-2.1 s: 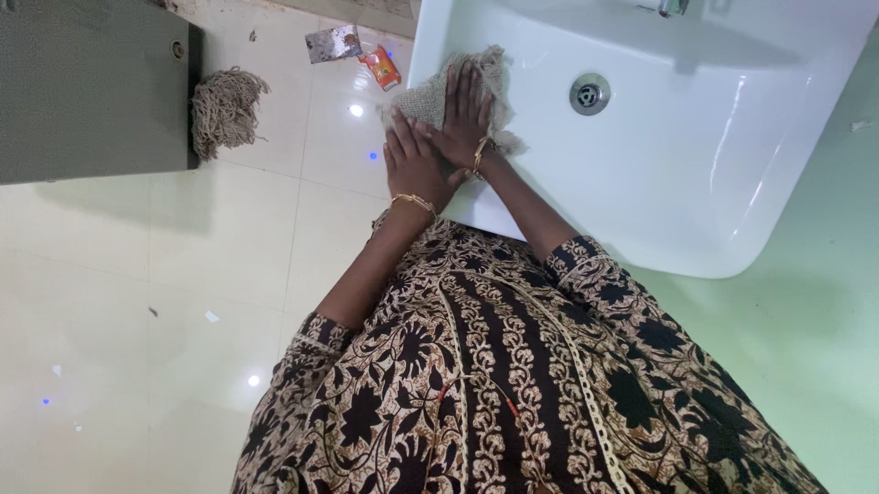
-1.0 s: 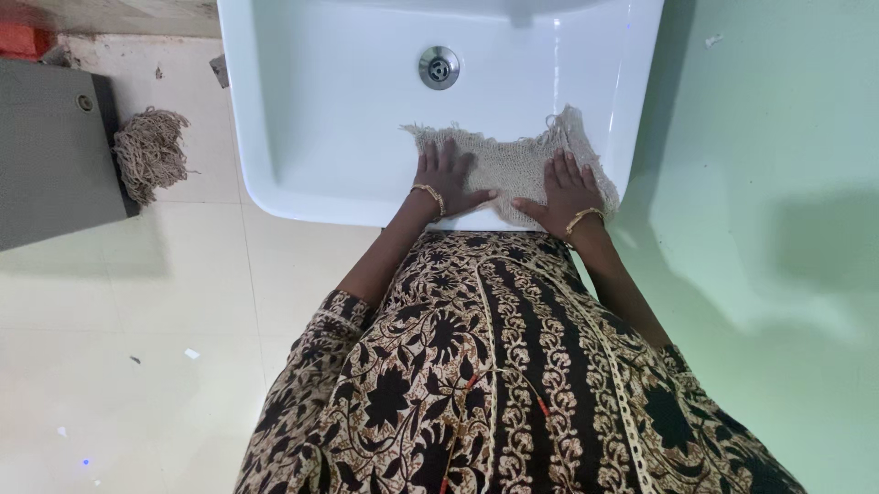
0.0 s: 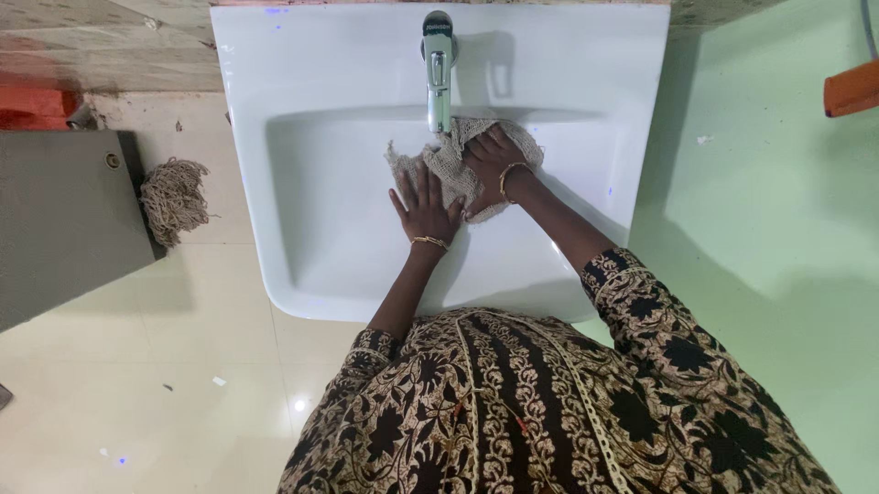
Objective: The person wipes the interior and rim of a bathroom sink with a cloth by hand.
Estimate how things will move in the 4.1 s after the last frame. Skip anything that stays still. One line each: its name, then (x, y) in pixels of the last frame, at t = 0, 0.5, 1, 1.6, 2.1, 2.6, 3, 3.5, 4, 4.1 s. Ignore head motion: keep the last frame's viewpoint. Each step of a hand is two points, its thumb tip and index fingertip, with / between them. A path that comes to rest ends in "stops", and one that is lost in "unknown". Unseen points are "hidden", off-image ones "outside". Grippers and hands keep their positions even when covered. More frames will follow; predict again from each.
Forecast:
beige woven cloth: (460, 161) (412, 146) (409, 83) (380, 141) (357, 240) (384, 276) (561, 243) (479, 179) (407, 135) (393, 149)
left hand: (461, 199)/(430, 171) (406, 145)/(352, 122) (438, 69)/(420, 10) (376, 91)/(332, 54) (374, 234)/(302, 199) outside outside outside (406, 197)/(396, 174) (382, 184)/(370, 160)
right hand: (474, 218)/(470, 153) (407, 196)/(428, 138) (357, 180)/(387, 133) (356, 207)/(379, 170) (370, 301)/(373, 269) (434, 309)/(436, 275) (565, 291)/(602, 286) (483, 197)/(489, 166) (395, 201)/(396, 159) (374, 212)/(371, 170)

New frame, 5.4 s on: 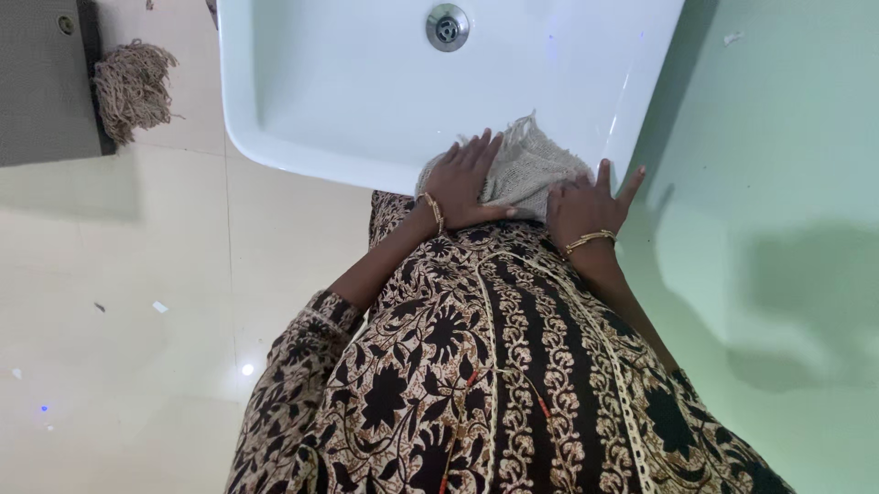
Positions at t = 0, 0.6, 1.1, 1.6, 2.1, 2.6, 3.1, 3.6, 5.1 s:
beige woven cloth: (519, 172) (562, 83) outside outside outside outside (343, 101) (298, 139) (569, 50)
left hand: (517, 210)/(498, 133) (547, 121)/(527, 70) outside outside (378, 24)/outside (440, 55)/(433, 14) (373, 155)/(364, 158) (316, 200)/(299, 177) (589, 112)/(575, 54)
right hand: (556, 185)/(571, 185) (606, 24)/outside outside outside outside outside (283, 66)/(267, 35) (306, 151)/(295, 122) (581, 67)/(620, 69)

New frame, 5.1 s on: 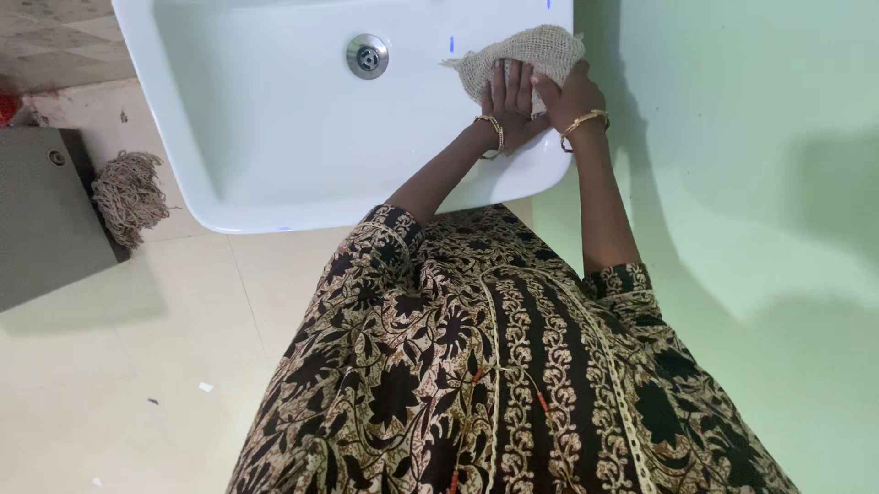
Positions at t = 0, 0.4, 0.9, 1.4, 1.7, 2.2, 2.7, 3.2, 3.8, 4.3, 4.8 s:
beige woven cloth: (519, 63) (509, 36) (512, 27) (528, 42) (556, 94) (574, 145) (434, 207) (336, 213) (349, 125) (338, 48) (343, 58)
left hand: (555, 121)/(527, 64) (540, 96)/(512, 31) (516, 48)/(511, 7) (531, 61)/(524, 17) (551, 148)/(554, 93) (550, 166)/(556, 147) (390, 251)/(401, 208) (319, 234)/(273, 191) (312, 75)/(244, 47) outside (338, 2)/outside
right hand: (536, 79)/(577, 71) (524, 19)/(562, 11) unknown

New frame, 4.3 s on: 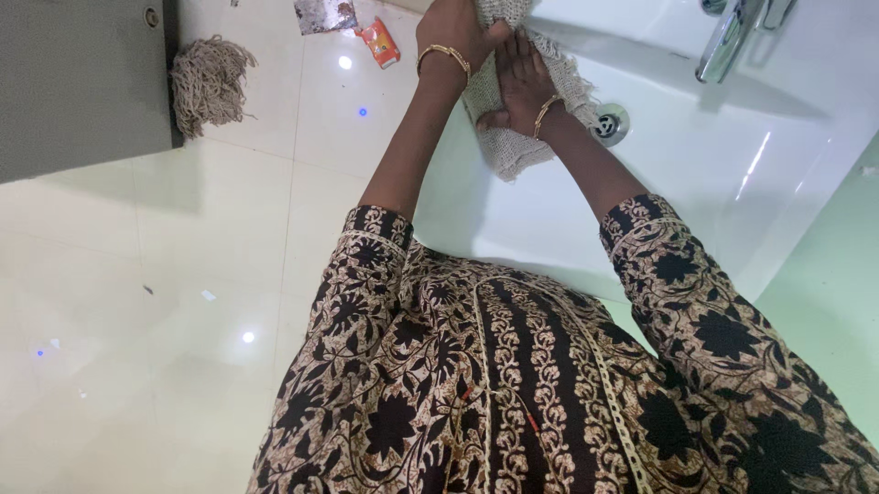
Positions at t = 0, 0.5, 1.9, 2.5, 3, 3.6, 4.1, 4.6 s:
beige woven cloth: (519, 93) (518, 103) (498, 208) (393, 83) (455, 3) outside outside (761, 75)
left hand: (504, 26)/(471, 7) (547, 57)/outside (462, 183)/(440, 136) (366, 69)/(338, 50) outside outside (646, 8)/outside outside
right hand: (481, 127)/(504, 39) (470, 128)/(487, 72) (484, 270)/(494, 200) (381, 146)/(368, 63) outside outside (639, 45)/outside (796, 24)/outside

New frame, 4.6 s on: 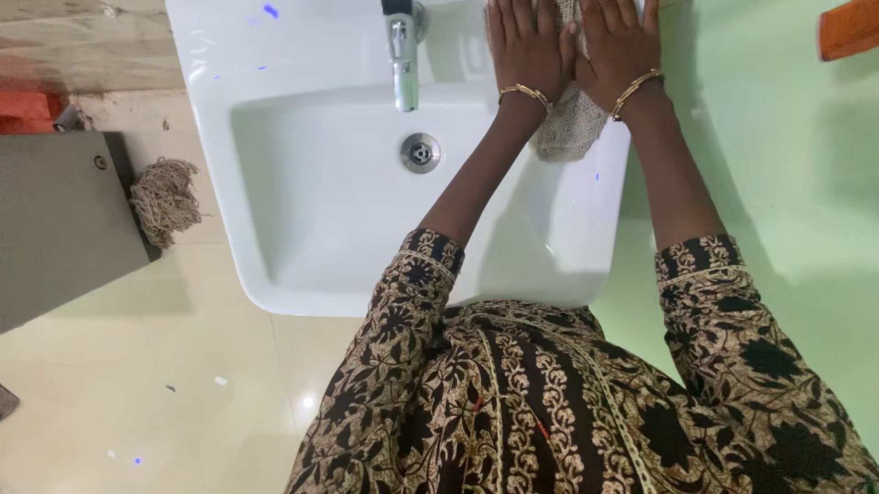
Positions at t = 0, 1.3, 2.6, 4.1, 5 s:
beige woven cloth: (570, 89) (534, 216) (390, 242) (257, 182) (262, 108)
left hand: (568, 24)/outside (580, 195)/(570, 187) (367, 256)/(356, 235) (232, 149)/(207, 164) (201, 44)/(208, 57)
right hand: (572, 47)/outside (572, 196)/(582, 187) (387, 276)/(407, 258) (274, 271)/(258, 219) (278, 212)/(283, 140)

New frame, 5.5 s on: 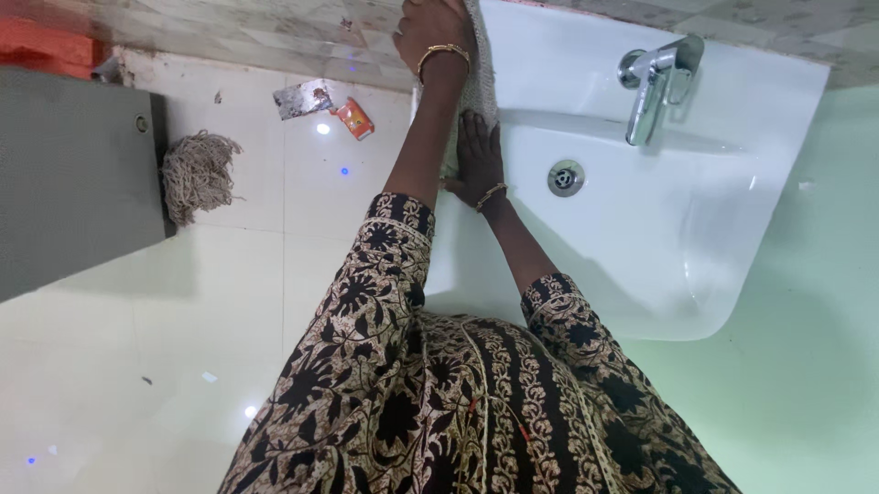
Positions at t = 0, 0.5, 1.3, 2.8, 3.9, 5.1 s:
beige woven cloth: (474, 85) (576, 107) (605, 184) (427, 208) (393, 181) (598, 304)
left hand: outside/(428, 10) (612, 76)/(568, 36) (638, 147)/(614, 104) (464, 208)/(438, 163) (407, 179)/(416, 154) (621, 351)/(642, 309)
right hand: (433, 185)/(466, 120) (549, 187)/(582, 158) (604, 226)/(674, 197) (518, 337)/(534, 299) (550, 350)/(559, 294) (588, 367)/(612, 325)

